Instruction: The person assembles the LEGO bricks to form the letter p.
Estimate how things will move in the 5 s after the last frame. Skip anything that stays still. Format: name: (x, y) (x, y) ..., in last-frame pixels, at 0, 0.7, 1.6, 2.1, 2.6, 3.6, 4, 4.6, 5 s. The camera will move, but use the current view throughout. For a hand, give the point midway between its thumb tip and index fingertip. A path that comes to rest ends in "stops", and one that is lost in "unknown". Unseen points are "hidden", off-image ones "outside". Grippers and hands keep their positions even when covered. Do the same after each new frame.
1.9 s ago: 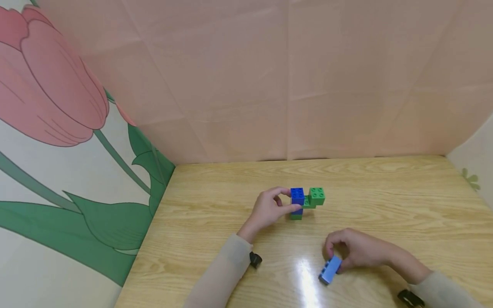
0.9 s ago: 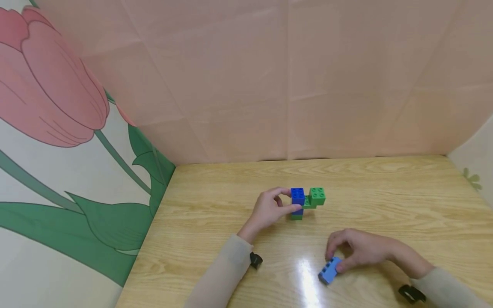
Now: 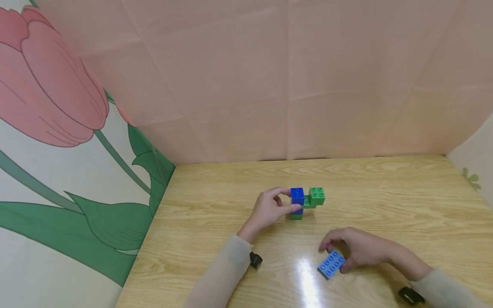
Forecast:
light blue 2x4 LEGO brick: (331, 264) (331, 264) (324, 231) (316, 203) (310, 187) (305, 189) stops
right hand: (339, 261) (341, 266) (333, 234) (326, 206) (321, 190) (314, 189) stops

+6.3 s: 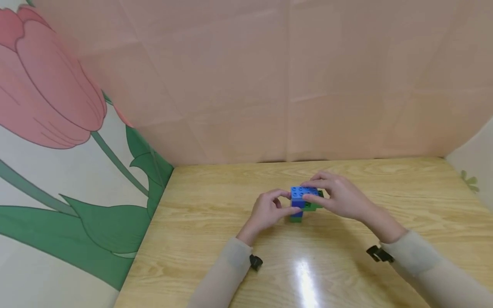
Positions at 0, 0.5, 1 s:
right hand: (313, 193) (328, 194) (329, 199)

